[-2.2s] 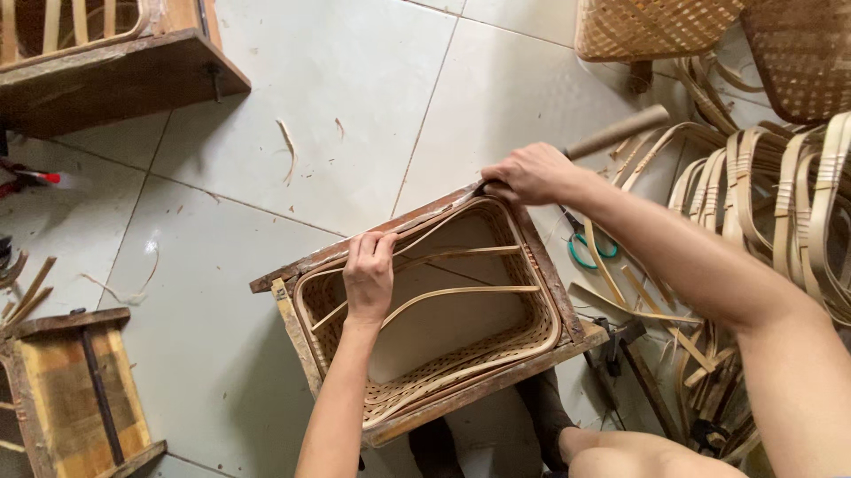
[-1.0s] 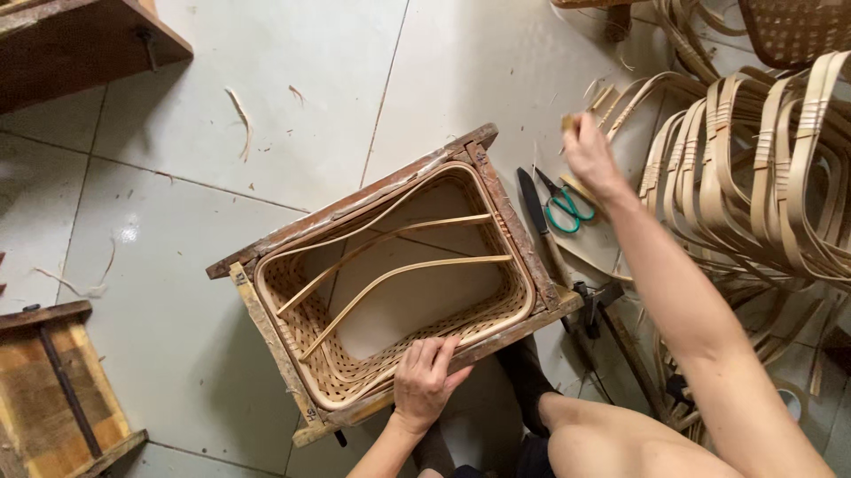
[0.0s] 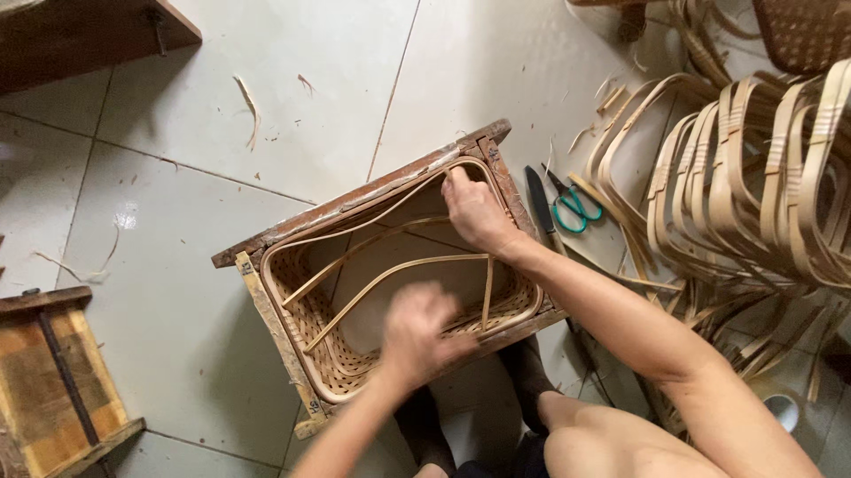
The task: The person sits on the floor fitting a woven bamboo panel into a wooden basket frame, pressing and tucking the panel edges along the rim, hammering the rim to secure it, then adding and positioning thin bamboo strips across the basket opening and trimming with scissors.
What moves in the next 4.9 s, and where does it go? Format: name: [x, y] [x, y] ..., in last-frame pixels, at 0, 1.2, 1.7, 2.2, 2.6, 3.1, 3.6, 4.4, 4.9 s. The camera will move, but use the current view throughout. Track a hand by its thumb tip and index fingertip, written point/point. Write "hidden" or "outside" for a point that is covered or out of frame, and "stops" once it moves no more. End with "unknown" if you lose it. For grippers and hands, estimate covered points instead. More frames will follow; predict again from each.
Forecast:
short bamboo brace strip: [489, 272] [502, 275] [439, 217] stops
long thin bamboo rim strip: [372, 219] [406, 192] [368, 218] [368, 218] [368, 218] [388, 199] [381, 201] [355, 214] [355, 214]
left hand: [469, 330]/[446, 301] [402, 217]/[401, 197] [448, 379]/[436, 343] [452, 372]/[438, 342] [451, 370]/[440, 343] [406, 241]/[386, 218] [382, 204]/[373, 193] [349, 224]/[339, 209] [348, 222]/[342, 210]
right hand: [449, 180]/[453, 189] [431, 200]/[440, 195] [575, 249]/[575, 245] [516, 153]/[500, 151] [430, 176]/[417, 194] [414, 198]/[421, 198] [401, 210]/[411, 206] [371, 213]/[351, 175] [371, 212]/[357, 176]

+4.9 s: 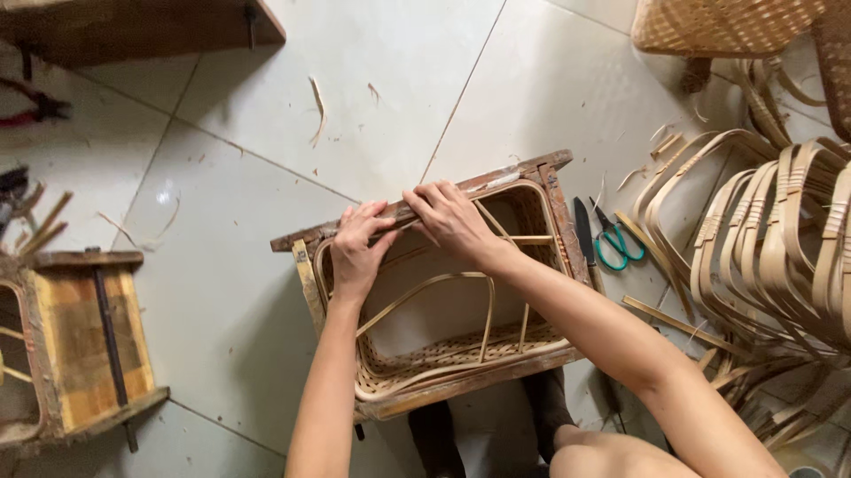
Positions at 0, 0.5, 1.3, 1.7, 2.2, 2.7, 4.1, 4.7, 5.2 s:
green-handled scissors: [610, 236] [610, 236] [610, 236] [610, 236] [616, 245] [547, 224] [485, 199] [483, 202] [474, 210]
short bamboo brace strip: [491, 292] [489, 307] [622, 314] [647, 362] hidden hidden hidden hidden hidden
long thin bamboo rim strip: [400, 226] [416, 216] [414, 218] [417, 222] [418, 228] [427, 229] stops
left hand: [396, 233]/[392, 221] [412, 226]/[409, 221] [409, 227]/[409, 220] [410, 236]/[410, 226] [417, 250]/[416, 227] [427, 251]/[421, 224] [423, 256]/[423, 224] [421, 259]/[423, 227] [419, 262]/[422, 229]
right hand: [420, 226]/[414, 191] [457, 236]/[467, 238] [578, 220]/[571, 226] [624, 280]/[637, 276] [597, 258]/[613, 240] [533, 228]/[539, 193] [484, 208]/[483, 182] [483, 212]/[478, 180] [464, 201]/[469, 189]

